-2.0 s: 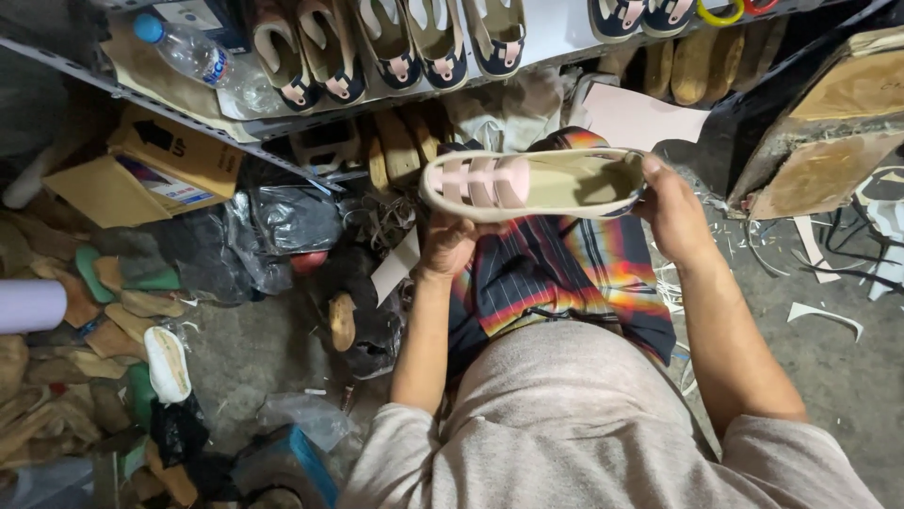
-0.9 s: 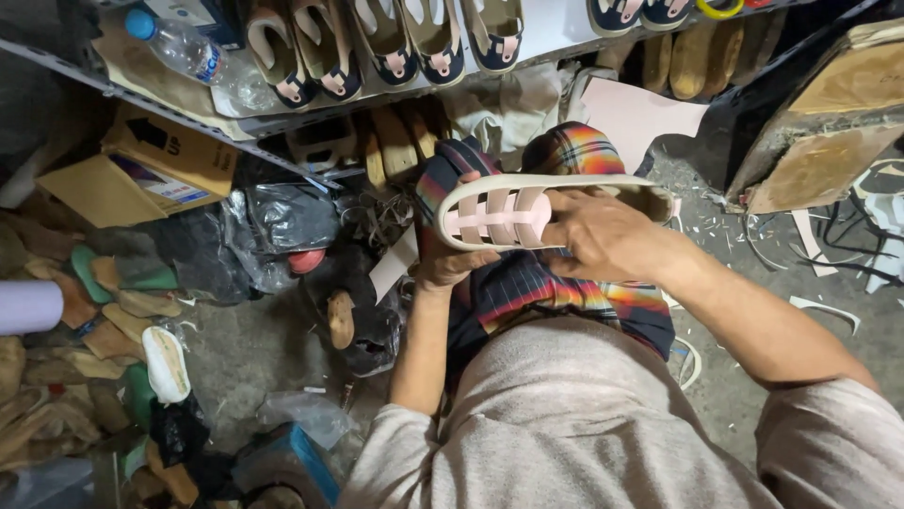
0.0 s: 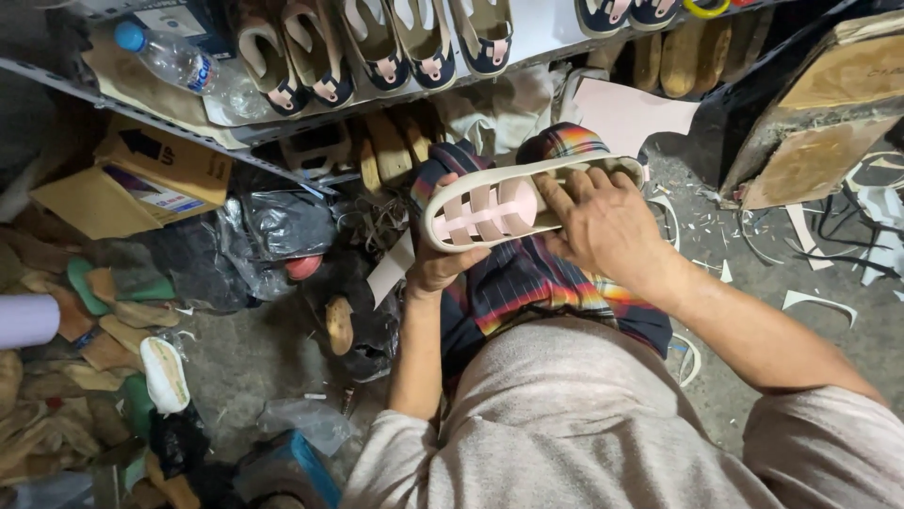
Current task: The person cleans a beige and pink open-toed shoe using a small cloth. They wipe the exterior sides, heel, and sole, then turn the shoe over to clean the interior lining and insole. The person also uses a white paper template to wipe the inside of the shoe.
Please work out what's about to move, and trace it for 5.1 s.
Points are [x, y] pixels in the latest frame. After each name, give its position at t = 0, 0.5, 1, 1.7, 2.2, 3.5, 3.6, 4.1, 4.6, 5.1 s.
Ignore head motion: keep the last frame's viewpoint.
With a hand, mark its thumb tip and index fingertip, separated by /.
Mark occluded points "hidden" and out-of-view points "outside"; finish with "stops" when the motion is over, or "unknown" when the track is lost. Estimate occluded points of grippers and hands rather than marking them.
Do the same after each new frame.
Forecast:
beige and pink strapped shoe: [531, 201] [535, 196] [531, 192] [532, 190] [534, 187] [518, 163] [511, 156] [508, 173] [519, 183] [523, 189]
left hand: [496, 249]/[455, 176] [504, 253]/[459, 179] [507, 244]/[461, 186] [511, 237]/[450, 190] [506, 254]/[443, 195] [436, 189]/[462, 177] [469, 193]/[488, 179] [478, 173]/[524, 165] [481, 170]/[535, 172] [490, 179]/[535, 185]
right hand: [550, 243]/[548, 187] [557, 242]/[554, 178] [589, 210]/[584, 195] [612, 167]/[625, 142] [611, 172]/[626, 135] [586, 196]/[618, 125] [560, 199]/[610, 128] [548, 219]/[559, 160] [565, 194]/[553, 166] [557, 205]/[555, 179]

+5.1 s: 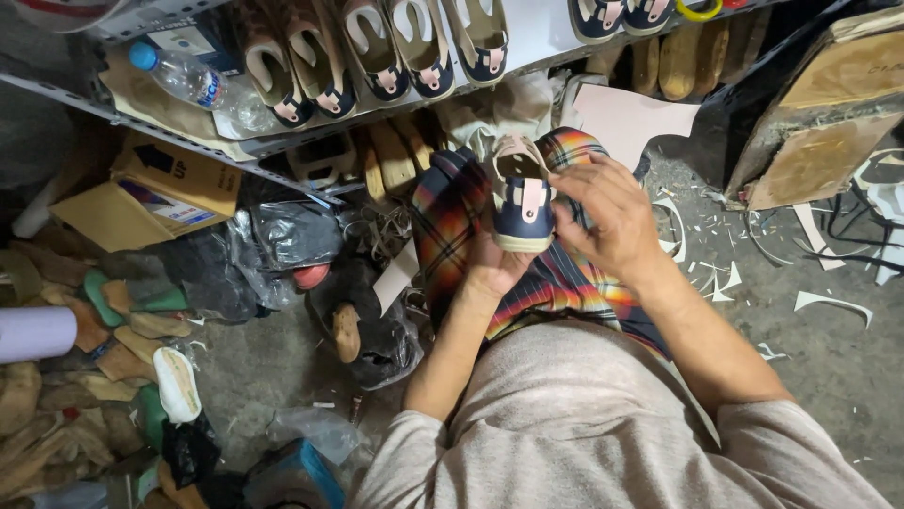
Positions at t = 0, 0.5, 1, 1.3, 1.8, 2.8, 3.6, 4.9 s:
beige and pink strapped shoe: [521, 192] [516, 190] [517, 193] [518, 211] [518, 176] [506, 164] [502, 150] [512, 178]
left hand: [489, 183]/[533, 189] [475, 189]/[532, 194] [474, 195]/[532, 198] [474, 232]/[520, 224] [397, 203]/[453, 185] [459, 208]/[460, 198] [446, 159]/[495, 138] [412, 204]/[422, 183]
right hand: [552, 206]/[550, 180] [587, 186]/[575, 164] [600, 170]/[590, 153] [586, 106]/[578, 99] [608, 113]/[598, 125] [601, 122]/[586, 124] [565, 193]/[546, 178] [581, 140]/[579, 127]

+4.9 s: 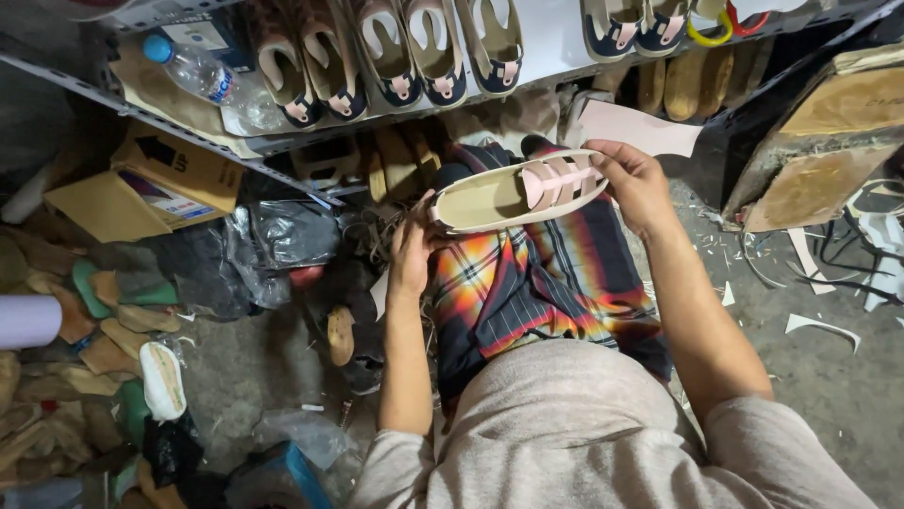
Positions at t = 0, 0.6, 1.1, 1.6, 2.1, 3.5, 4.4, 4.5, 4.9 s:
beige and pink strapped shoe: [520, 192] [535, 251] [521, 204] [513, 200] [524, 172] [498, 141] [514, 202] stops
white paper template: hidden hidden hidden hidden outside outside [719, 22] [640, 69] [490, 182]
left hand: [420, 213]/[430, 192] [487, 182]/[504, 177] [457, 183]/[456, 179] [425, 209]/[428, 206] [432, 205]/[434, 200] [431, 198]/[434, 190] [391, 196]/[386, 191] [406, 182]/[387, 175] [533, 212]/[450, 124]
right hand: [590, 158]/[589, 146] [546, 142]/[527, 125] [610, 177]/[598, 164] [587, 178]/[582, 160] [717, 59]/[709, 55] outside [732, 76]/[729, 85] [666, 115]/[661, 117] [537, 223]/[535, 218]

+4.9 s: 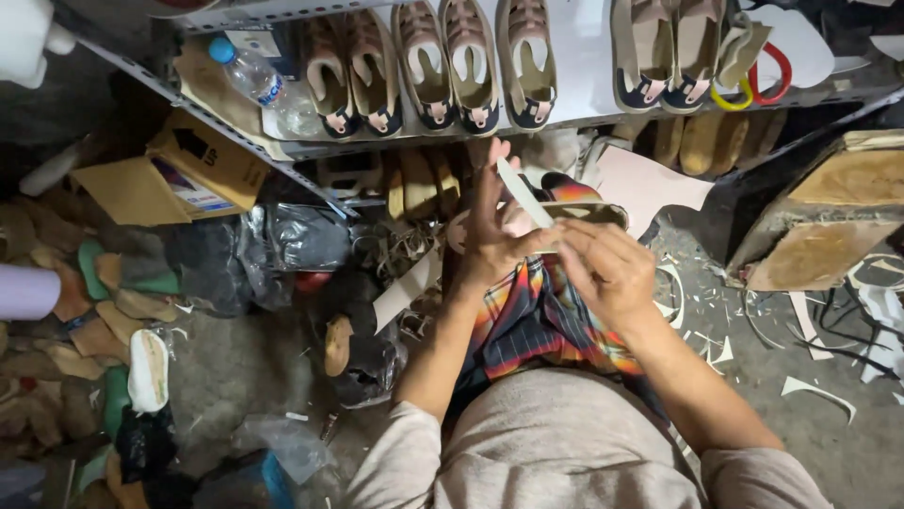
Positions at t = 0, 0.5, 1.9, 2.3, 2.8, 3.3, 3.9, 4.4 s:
white paper template: [525, 195] [536, 230] [558, 267] [560, 270] [570, 261] [566, 240] [554, 264] [553, 275]
left hand: [559, 230]/[489, 141] [554, 273]/[527, 171] [566, 302]/[569, 207] [568, 308]/[577, 212] [570, 273]/[557, 195] [549, 249]/[536, 220] [547, 237]/[541, 218] [548, 254]/[555, 239]
right hand: [559, 243]/[557, 239] [551, 281]/[549, 241] [557, 285]/[557, 223] [559, 282]/[561, 227] [586, 257]/[582, 206] [591, 234]/[594, 232] [586, 236]/[574, 208] [575, 230]/[563, 196]

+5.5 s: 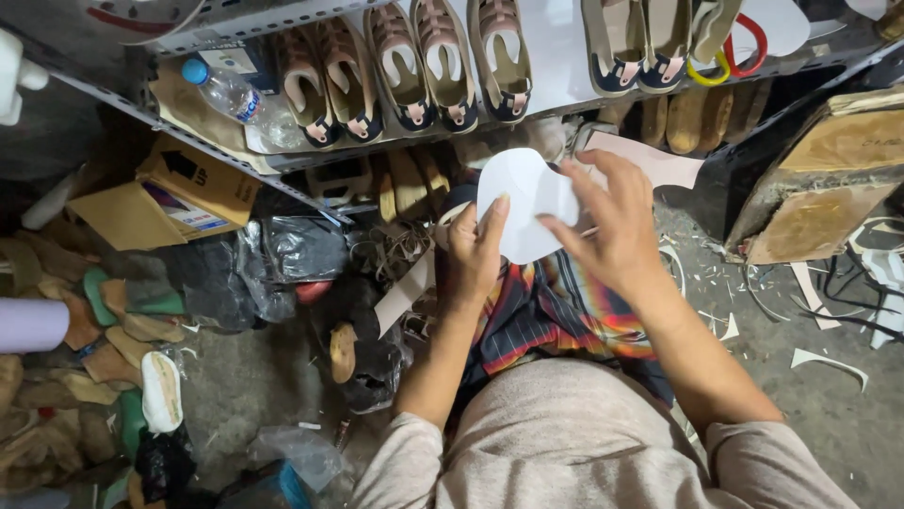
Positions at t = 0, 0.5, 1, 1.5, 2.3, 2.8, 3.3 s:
beige and pink strapped shoe: [455, 222] [455, 222] [455, 222] [455, 222] [520, 219] stops
white paper template: [525, 205] [520, 232] [515, 244] [525, 271] [551, 217] [535, 220] [528, 219]
left hand: [507, 197]/[513, 223] [531, 198]/[529, 185] [479, 197]/[526, 197] [504, 219]/[532, 247] [466, 218]/[462, 195] [455, 225]/[446, 209] [451, 227]/[447, 209]
right hand: [539, 216]/[560, 161] [522, 260]/[525, 212] [542, 286]/[537, 245] [547, 300]/[545, 274] [570, 240]/[569, 202] [554, 246]/[545, 205] [536, 234]/[518, 192]

